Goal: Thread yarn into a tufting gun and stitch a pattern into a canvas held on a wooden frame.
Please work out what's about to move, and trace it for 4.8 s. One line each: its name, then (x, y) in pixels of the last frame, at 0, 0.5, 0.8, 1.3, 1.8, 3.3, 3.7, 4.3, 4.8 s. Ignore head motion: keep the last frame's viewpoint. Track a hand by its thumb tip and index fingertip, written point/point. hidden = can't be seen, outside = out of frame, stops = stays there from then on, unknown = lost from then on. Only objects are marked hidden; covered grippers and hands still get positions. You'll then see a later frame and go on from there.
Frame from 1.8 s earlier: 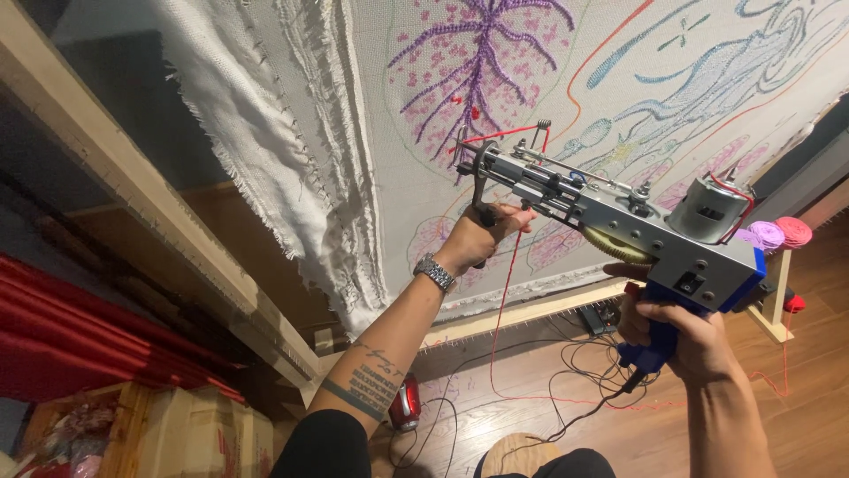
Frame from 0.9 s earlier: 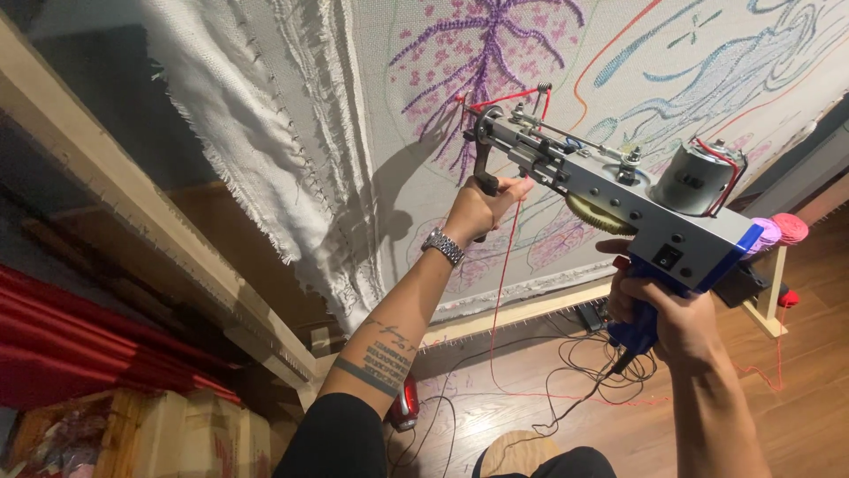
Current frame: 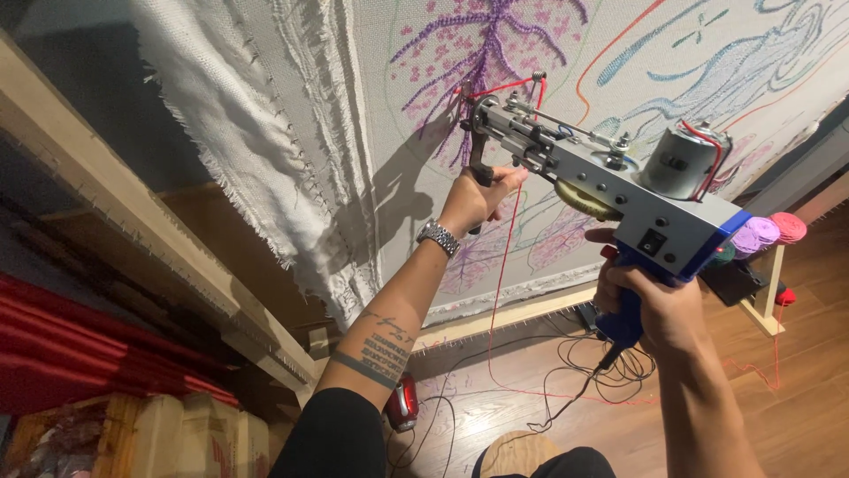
silver and blue tufting gun: (620, 197) (552, 173) (544, 174) (565, 169) (566, 172) (547, 167) (550, 160) (546, 174) (545, 177)
red yarn strand: (508, 246) (486, 222) (480, 216) (488, 219) (499, 219) (507, 91) (499, 200) (502, 197) (510, 201)
left hand: (523, 179)/(522, 183) (487, 155)/(485, 149) (487, 149)/(482, 145) (498, 152)/(500, 153) (496, 149)/(500, 151) (449, 152)/(443, 155) (444, 158)/(438, 159) (465, 150)/(458, 149) (469, 147)/(459, 147)
right hand: (613, 277)/(604, 242) (550, 231)/(565, 229) (541, 228)/(566, 216) (618, 222)/(618, 194) (618, 229)/(618, 192) (509, 228)/(500, 201) (514, 222)/(510, 202) (513, 240)/(498, 212) (513, 243)/(505, 219)

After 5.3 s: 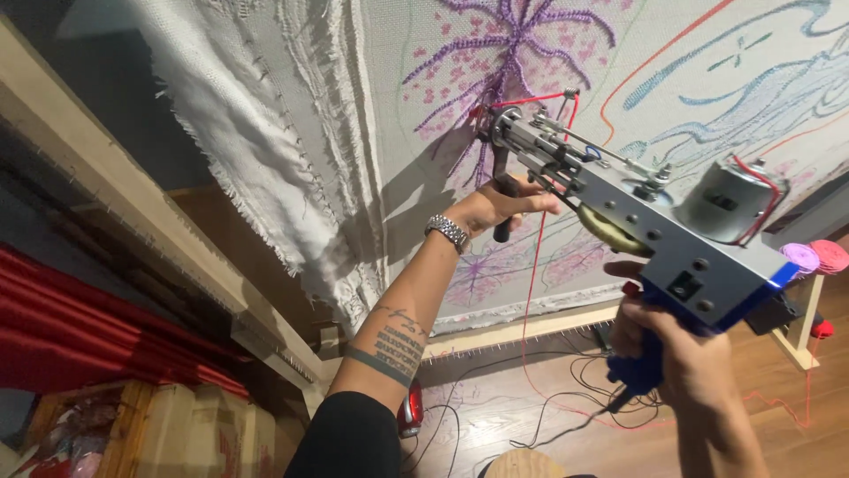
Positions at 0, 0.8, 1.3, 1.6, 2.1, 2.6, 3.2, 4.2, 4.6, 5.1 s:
silver and blue tufting gun: (643, 228) (739, 247) (715, 260) (712, 266) (710, 271) (711, 278) (687, 292) (698, 291) (689, 293) (677, 293)
red yarn strand: (537, 252) (615, 270) (595, 273) (587, 275) (597, 279) (593, 282) (570, 295) (549, 297) (546, 303) (520, 325)
left hand: (551, 203)/(553, 202) (506, 138)/(479, 156) (510, 175)/(491, 170) (462, 114)/(463, 104) (458, 106)/(469, 97) (487, 142)/(473, 143) (541, 259)/(541, 244) (568, 260)/(562, 260) (550, 251)/(557, 249) (548, 275)/(550, 271)
right hand: (634, 309)/(615, 274) (715, 347)/(691, 294) (702, 353)/(684, 306) (703, 358)/(678, 310) (698, 367)/(680, 316) (696, 370)/(684, 319) (703, 384)/(676, 334) (719, 384)/(683, 335) (714, 363)/(689, 329) (550, 242)/(550, 219)

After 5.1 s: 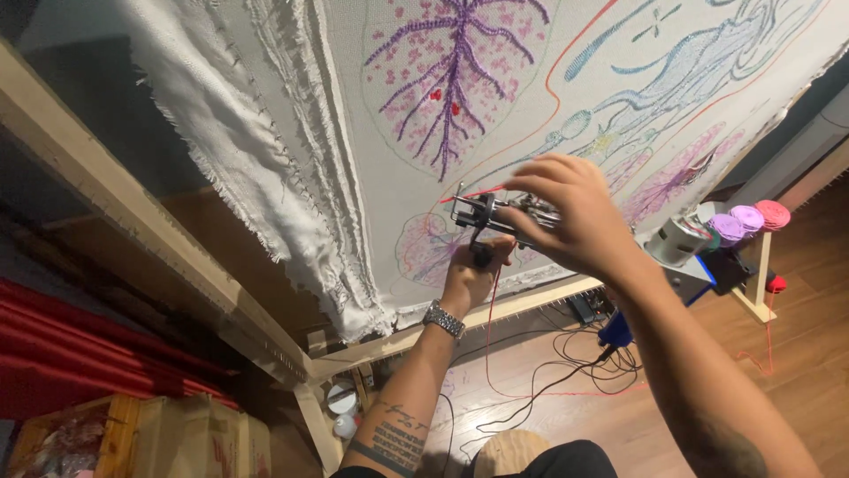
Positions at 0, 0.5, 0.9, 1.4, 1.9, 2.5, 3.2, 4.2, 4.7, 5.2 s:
silver and blue tufting gun: (627, 252) (636, 265) (636, 267) (637, 266) (638, 262) (602, 230) (646, 214) (645, 200) (602, 179) (599, 173)
red yarn strand: (492, 299) (499, 306) (496, 314) (498, 313) (497, 315) (497, 284) (524, 249) (527, 237) (521, 215) (522, 204)
left hand: (513, 249)/(515, 246) (518, 261)/(519, 264) (522, 257)/(524, 259) (518, 258)/(521, 253) (524, 254)/(522, 254) (487, 237)/(492, 231) (529, 193)/(533, 192) (525, 166)/(530, 173) (508, 142)/(512, 146) (510, 134)/(515, 140)
right hand: (503, 211)/(502, 191) (483, 210)/(483, 209) (477, 203)/(484, 205) (477, 200)/(486, 201) (480, 196)/(487, 195) (724, 252)/(676, 218) (645, 279)/(641, 257) (632, 267)/(632, 238) (573, 246)/(577, 228) (570, 241)/(574, 228)

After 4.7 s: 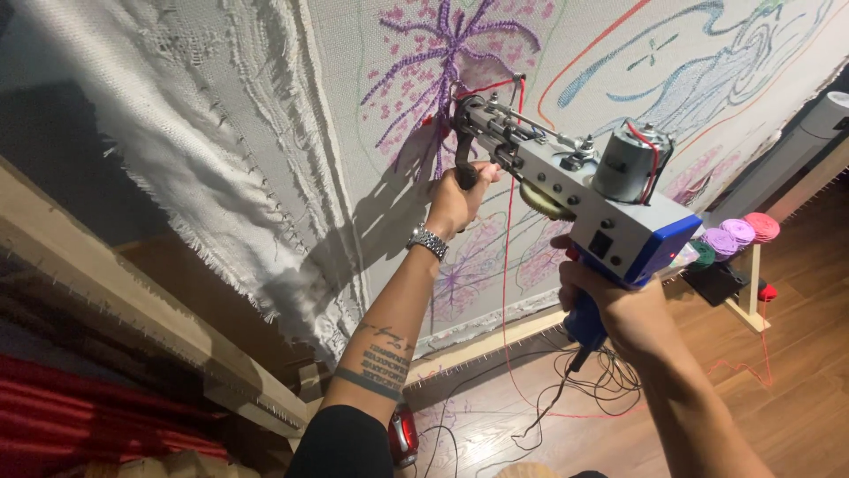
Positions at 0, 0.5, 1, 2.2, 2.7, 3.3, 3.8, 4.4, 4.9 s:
silver and blue tufting gun: (584, 202) (580, 196) (615, 199) (563, 210) (584, 186) (606, 181) (581, 201) (595, 229) (681, 263)
red yarn strand: (508, 239) (509, 229) (518, 241) (519, 244) (514, 235) (526, 232) (515, 247) (479, 414) (479, 414)
left hand: (491, 168)/(494, 170) (493, 160)/(498, 164) (516, 181)/(526, 166) (473, 167)/(456, 185) (496, 153)/(486, 184) (514, 149)/(518, 158) (489, 170)/(489, 174) (507, 194)/(489, 213) (467, 138)/(467, 103)
right hand: (561, 270)/(564, 251) (558, 264)/(561, 252) (606, 276)/(596, 245) (530, 274)/(527, 256) (670, 251)/(640, 169) (696, 181)/(672, 128) (665, 203)/(643, 167) (586, 296)/(589, 302) (678, 352)/(659, 302)

